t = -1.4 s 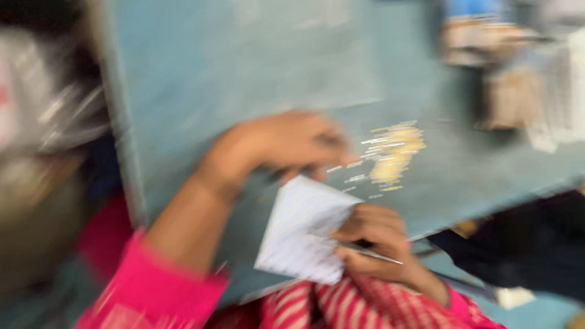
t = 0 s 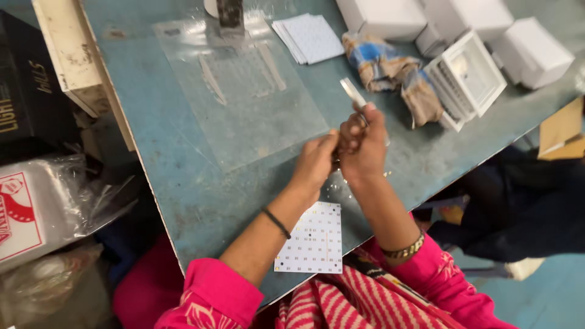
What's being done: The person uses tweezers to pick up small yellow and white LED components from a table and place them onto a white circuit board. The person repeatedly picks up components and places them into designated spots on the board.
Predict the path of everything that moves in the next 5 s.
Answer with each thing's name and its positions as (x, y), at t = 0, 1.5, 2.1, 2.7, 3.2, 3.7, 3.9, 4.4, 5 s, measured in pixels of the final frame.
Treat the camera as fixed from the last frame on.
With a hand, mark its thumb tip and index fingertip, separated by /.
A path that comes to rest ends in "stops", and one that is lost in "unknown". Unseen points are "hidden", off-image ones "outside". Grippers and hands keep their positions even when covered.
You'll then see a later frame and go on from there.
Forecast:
metal tweezers: (362, 108) hidden (404, 208) (392, 194) (401, 140) (387, 170) (408, 178) (394, 216) (364, 242)
white LED circuit board: (310, 238) (310, 238) (310, 238) (310, 238) (307, 210) (318, 227) (317, 231) (317, 234) (312, 238)
pile of yellow and white LED chips: (354, 167) (354, 167) (354, 167) (354, 167) (365, 157) (363, 159) (357, 167) stops
left hand: (336, 132)/(352, 145) (277, 210)/(258, 183) (251, 227)/(229, 201) (261, 112)/(248, 129) (290, 132)/(278, 155) (307, 154)/(293, 169) (302, 153)/(297, 168) (311, 157)/(299, 172) (305, 166)/(297, 170)
right hand: (373, 109)/(358, 113) (403, 181)/(405, 195) (414, 206)/(418, 221) (401, 195)/(403, 208) (418, 143)/(414, 153) (395, 168)/(390, 171) (408, 179)/(406, 183) (385, 214)/(390, 211) (352, 237)/(359, 232)

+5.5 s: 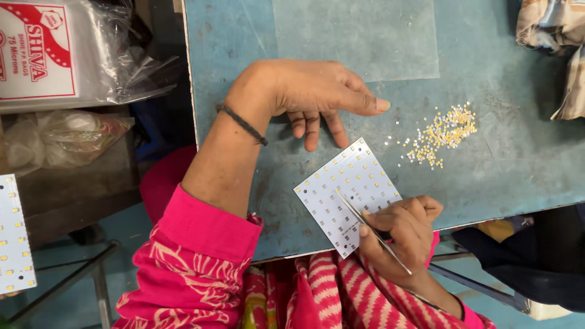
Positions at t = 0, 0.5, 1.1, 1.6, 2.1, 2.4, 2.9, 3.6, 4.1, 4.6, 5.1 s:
metal tweezers: (374, 232) (374, 230) (434, 191) (426, 189) (369, 232) (359, 229) (424, 188) (424, 188) (351, 233) (357, 234) (357, 229)
right hand: (361, 223)/(369, 218) (359, 225)/(369, 216) (423, 185)/(432, 177) (415, 182)/(425, 175) (351, 222)/(361, 216) (344, 221)/(353, 215) (415, 179)/(425, 174) (411, 179)/(422, 173) (337, 224)/(345, 219) (341, 224)/(350, 215) (345, 219)/(353, 213)

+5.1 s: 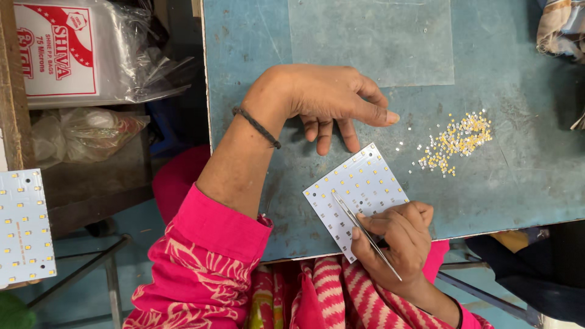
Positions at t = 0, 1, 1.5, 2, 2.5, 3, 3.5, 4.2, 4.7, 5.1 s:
metal tweezers: (367, 237) (452, 211) (448, 214) (441, 215) (445, 212) (438, 210) (367, 248) (389, 258) (435, 230) (431, 227)
left hand: (393, 123)/(381, 115) (388, 123)/(373, 110) (387, 125)/(374, 111) (388, 126)/(374, 112) (386, 126)/(373, 111) (387, 124)/(370, 108) (384, 120)/(374, 108) stops
right hand: (356, 227)/(364, 221) (446, 197)/(455, 195) (439, 202)/(447, 204) (430, 202)/(442, 202) (435, 201)/(444, 199) (430, 200)/(440, 200) (357, 238)/(364, 233) (369, 235)/(379, 232) (420, 222)/(432, 218) (416, 221)/(429, 214)

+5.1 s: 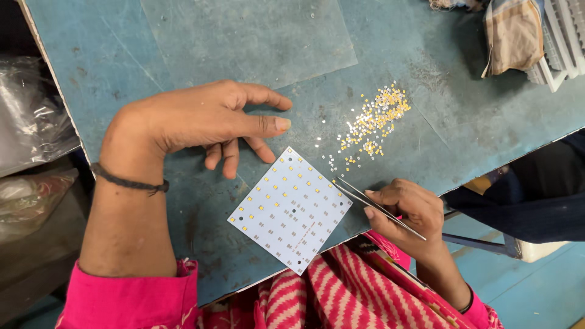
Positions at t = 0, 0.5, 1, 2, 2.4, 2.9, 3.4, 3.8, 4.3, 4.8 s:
metal tweezers: (380, 209) (382, 218) (351, 231) (349, 230) (349, 230) (347, 227) (352, 228) (348, 228) (349, 228) (359, 232)
tiny yellow LED chip: (333, 182) (333, 185) (305, 198) (304, 197) (303, 198) hidden hidden hidden hidden hidden
left hand: (287, 125)/(288, 105) (282, 126)/(287, 104) (285, 126)/(286, 102) (282, 126)/(285, 102) (286, 127)/(285, 103) (310, 166)/(330, 110) (283, 189)/(336, 126) (276, 169)/(321, 106) (275, 169)/(318, 106) (275, 168)/(315, 106)
right hand: (366, 207)/(376, 197) (363, 212)/(371, 206) (336, 224)/(346, 217) (335, 225)/(345, 216) (334, 225)/(345, 216) (333, 224)/(344, 213) (337, 221)/(349, 215) (335, 223)/(345, 217) (337, 223)/(349, 218) (345, 222)/(359, 218)

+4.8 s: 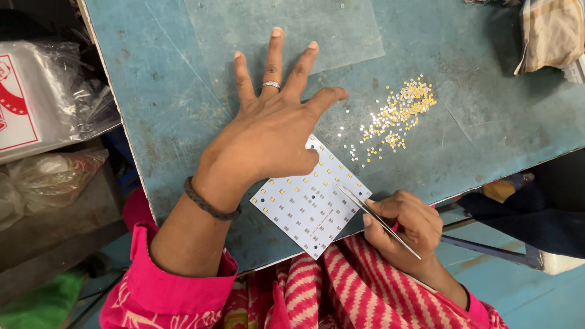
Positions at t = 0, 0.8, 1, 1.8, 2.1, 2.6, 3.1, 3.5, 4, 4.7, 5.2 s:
metal tweezers: (379, 222) (407, 205) (407, 202) (391, 223) (417, 210) (411, 193) (416, 196) (353, 235) (387, 228) (432, 221) (408, 191)
left hand: (296, 155)/(340, 92) (302, 156)/(340, 91) (304, 156)/(340, 91) (297, 152)/(333, 89) (302, 154)/(334, 88) (307, 154)/(333, 90) (305, 152)/(335, 87) (302, 144)/(334, 81) (304, 148)/(331, 79) (312, 147)/(328, 82) (310, 147)/(327, 82)
right hand: (365, 211)/(379, 208) (393, 197)/(402, 191) (394, 194)/(405, 191) (376, 215)/(388, 211) (400, 202)/(408, 195) (401, 186)/(413, 184) (401, 188)/(411, 184) (340, 227)/(351, 223) (374, 215)/(381, 207) (409, 205)/(414, 188) (393, 180)/(403, 177)

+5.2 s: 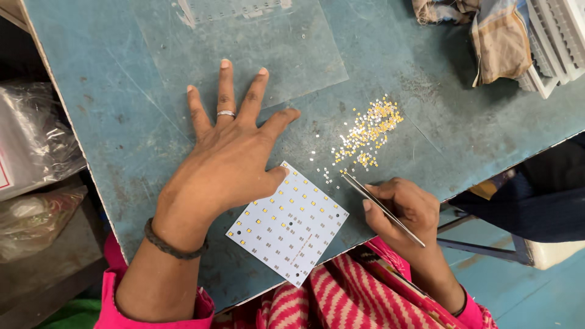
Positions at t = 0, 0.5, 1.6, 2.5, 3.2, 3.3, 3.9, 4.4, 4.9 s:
metal tweezers: (383, 209) (385, 214) (383, 212) (388, 204) (340, 262) (329, 269) (301, 279) (344, 201) (342, 202)
left hand: (283, 173)/(294, 109) (273, 172)/(296, 106) (278, 170)/(297, 103) (286, 168)/(296, 101) (292, 138)/(295, 95) stops
right hand: (368, 198)/(378, 195) (364, 203)/(370, 200) (364, 202)/(372, 198) (374, 196)/(385, 192) (317, 250)/(323, 243) (309, 257)/(315, 252) (286, 266)/(290, 263) (326, 198)/(331, 187) (323, 199)/(329, 188)

